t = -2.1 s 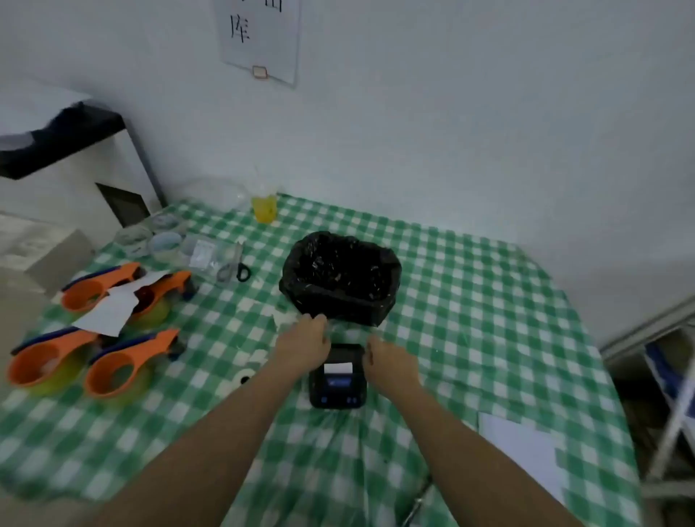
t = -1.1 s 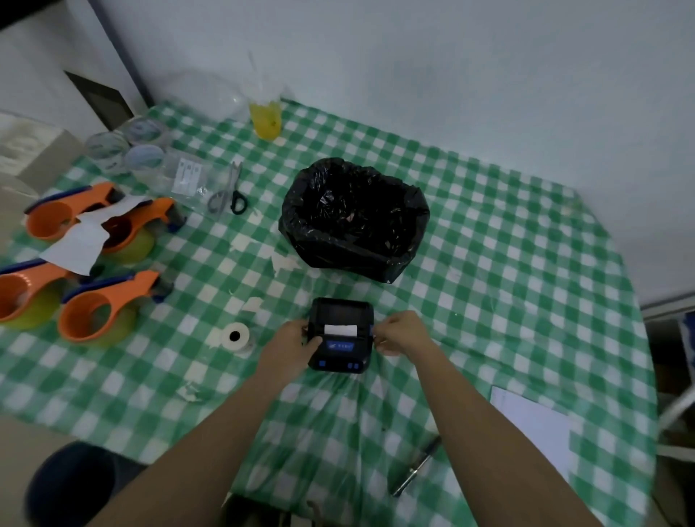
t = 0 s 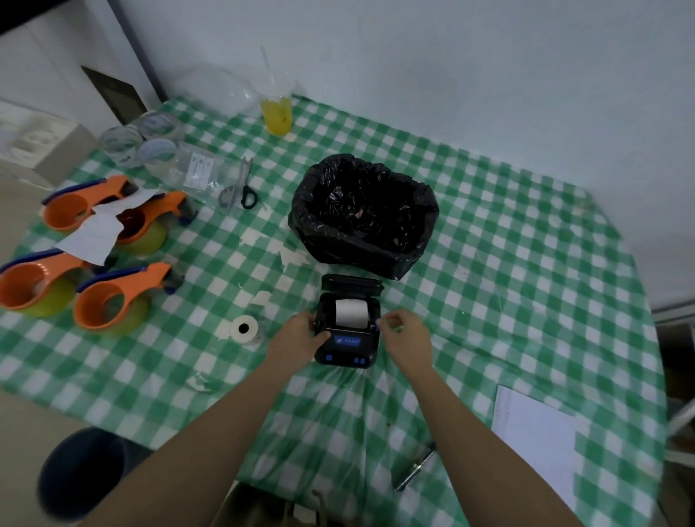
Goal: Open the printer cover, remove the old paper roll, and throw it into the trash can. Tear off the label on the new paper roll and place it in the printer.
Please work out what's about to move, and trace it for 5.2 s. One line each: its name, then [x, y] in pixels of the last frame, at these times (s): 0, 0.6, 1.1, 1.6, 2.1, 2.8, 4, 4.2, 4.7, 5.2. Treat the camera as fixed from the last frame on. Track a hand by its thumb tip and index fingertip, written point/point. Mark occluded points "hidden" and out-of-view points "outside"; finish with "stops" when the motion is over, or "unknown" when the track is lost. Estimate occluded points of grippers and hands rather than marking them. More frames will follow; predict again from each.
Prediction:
small used paper roll: [351, 312] [358, 285] [363, 213] [351, 220] stops
full white paper roll: [247, 330] [247, 330] [248, 332] [249, 333] [296, 313] [346, 312] [358, 319] [357, 323] [359, 320] [359, 318]
red-bordered sticker label: hidden hidden hidden hidden [302, 309] [351, 296] [361, 287] [359, 290] [361, 284] [364, 282]
left hand: [327, 330]/[316, 321] [309, 292]/[307, 283] [288, 272]/[285, 262] [245, 344]/[251, 312] [293, 302]/[292, 295] [346, 303]/[352, 283] [349, 290]/[359, 279] [348, 302]/[350, 289] [352, 292]/[353, 285] [360, 293]/[349, 286]
right hand: [379, 321]/[383, 322] [371, 293]/[371, 296] [369, 226]/[374, 215] [314, 323]/[308, 311] [319, 311]/[315, 290] [362, 298]/[356, 282] [377, 283]/[363, 291] [375, 279]/[361, 287] stops

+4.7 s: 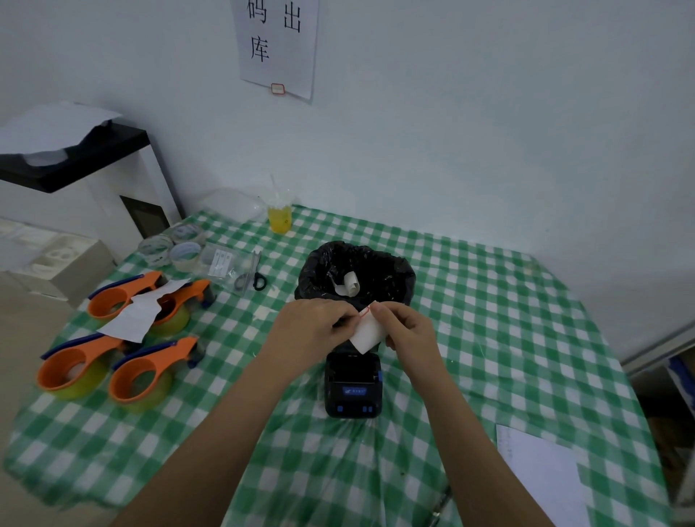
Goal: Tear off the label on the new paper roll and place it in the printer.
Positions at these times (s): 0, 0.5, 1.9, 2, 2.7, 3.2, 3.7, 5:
full white paper roll: [367, 331] [367, 330] [369, 325] [368, 326] [363, 329] [367, 315] [367, 314] [355, 306]
red-bordered sticker label: [365, 312] [367, 310] [369, 307] [368, 308] [365, 302] [363, 297] [371, 308] [359, 309]
left hand: [360, 313]/[359, 317] [365, 314]/[356, 318] [366, 308]/[365, 312] [367, 311]/[365, 313] [354, 301]/[353, 305] [344, 287]/[355, 284] [357, 293]/[370, 291] [350, 293]/[360, 283]
right hand: [374, 304]/[365, 313] [372, 307]/[362, 312] [375, 311]/[367, 308] [374, 313]/[366, 308] [372, 323]/[364, 311] [377, 323]/[376, 301] [378, 325]/[376, 297] [377, 307]/[374, 311]

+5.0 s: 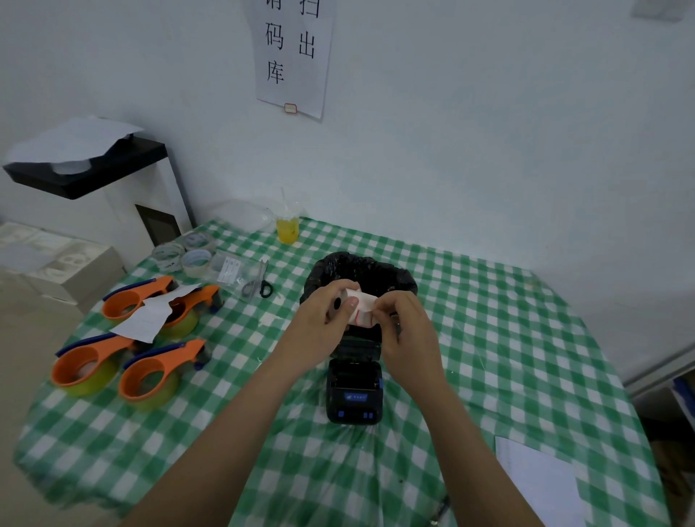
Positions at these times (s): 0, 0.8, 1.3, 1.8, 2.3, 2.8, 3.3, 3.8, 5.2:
full white paper roll: [359, 309] [321, 314] [321, 300] [337, 301] [362, 338] [354, 340] [360, 359] [368, 359] [359, 373]
red-bordered sticker label: [363, 312] [369, 288] [364, 286] [367, 292] stops
left hand: [355, 297]/[364, 287] [317, 301]/[318, 297] [315, 288]/[317, 287] [330, 288]/[333, 286] [351, 314]/[353, 307] [367, 353]/[358, 318] [361, 377]/[367, 323] [358, 366]/[364, 343] [338, 340]/[340, 340]
right hand: [380, 310]/[377, 314] [376, 285]/[373, 287] [366, 279]/[367, 281] [370, 276]/[366, 275] [356, 350]/[361, 328] [377, 360]/[364, 343] [369, 368]/[363, 339] [367, 368]/[372, 347] [366, 384]/[367, 386]

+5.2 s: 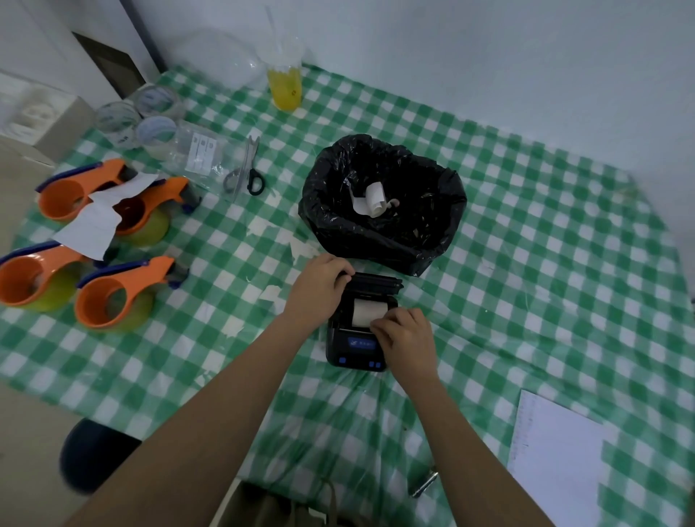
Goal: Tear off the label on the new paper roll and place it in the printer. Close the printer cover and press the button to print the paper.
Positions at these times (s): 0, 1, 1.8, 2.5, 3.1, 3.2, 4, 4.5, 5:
full white paper roll: [369, 313] [368, 314] [369, 327] stops
left hand: [344, 275]/[348, 273] [342, 278]/[349, 273] [338, 312]/[346, 302] [345, 314]/[332, 307] [345, 314]/[323, 296] [345, 315]/[323, 295] [338, 363]/[332, 324] [341, 365]/[336, 330] [341, 362]/[334, 333]
right hand: [377, 328]/[378, 329] [377, 338]/[374, 337] [373, 335]/[376, 337] [385, 317]/[403, 329] [388, 314]/[412, 328] [386, 316]/[411, 324] [403, 362]/[396, 371] [397, 362]/[391, 373] [405, 369]/[400, 380]

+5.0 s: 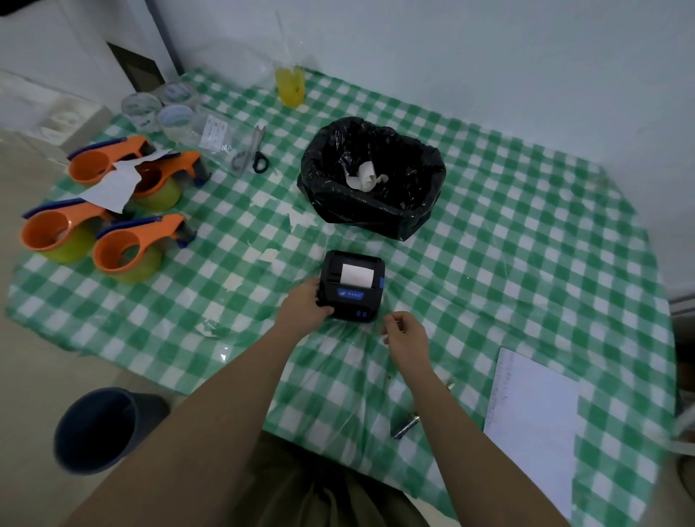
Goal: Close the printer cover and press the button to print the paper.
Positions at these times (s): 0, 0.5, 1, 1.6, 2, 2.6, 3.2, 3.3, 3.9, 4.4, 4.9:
left hand: [330, 310]/[325, 286] [330, 310]/[322, 286] [330, 310]/[322, 288] [330, 310]/[319, 285] [330, 310]/[319, 284] [331, 309]/[319, 285] [331, 312]/[324, 284] [330, 316]/[323, 285] [308, 317]/[307, 302] stops
right hand: [389, 316]/[383, 323] [388, 316]/[383, 322] [387, 318]/[380, 325] [381, 315]/[376, 320] [383, 315]/[377, 321] [384, 315]/[378, 321] [384, 324]/[378, 332] [383, 325]/[377, 333] [364, 313]/[376, 298] stops

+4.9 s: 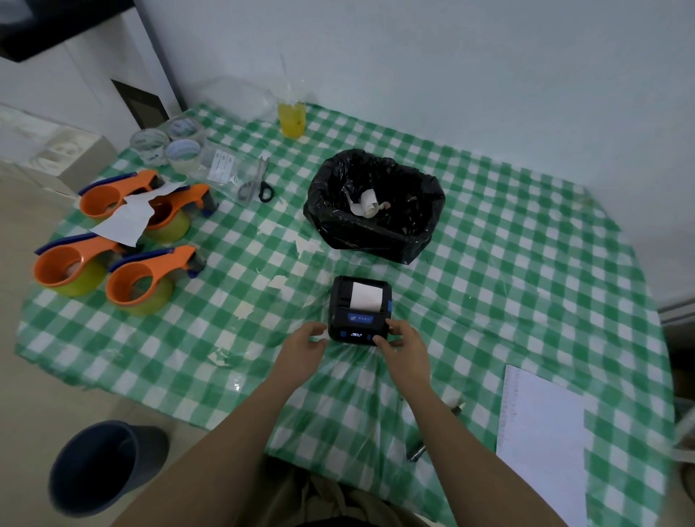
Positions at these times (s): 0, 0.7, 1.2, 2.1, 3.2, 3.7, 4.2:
left hand: [323, 339]/[323, 327] [318, 332]/[320, 323] [319, 335]/[322, 324] [320, 334]/[322, 324] [329, 324]/[329, 316] stops
right hand: [377, 335]/[385, 322] [390, 331]/[389, 328] [394, 338]/[391, 334] [393, 339]/[390, 337] [400, 332]/[396, 331] stops

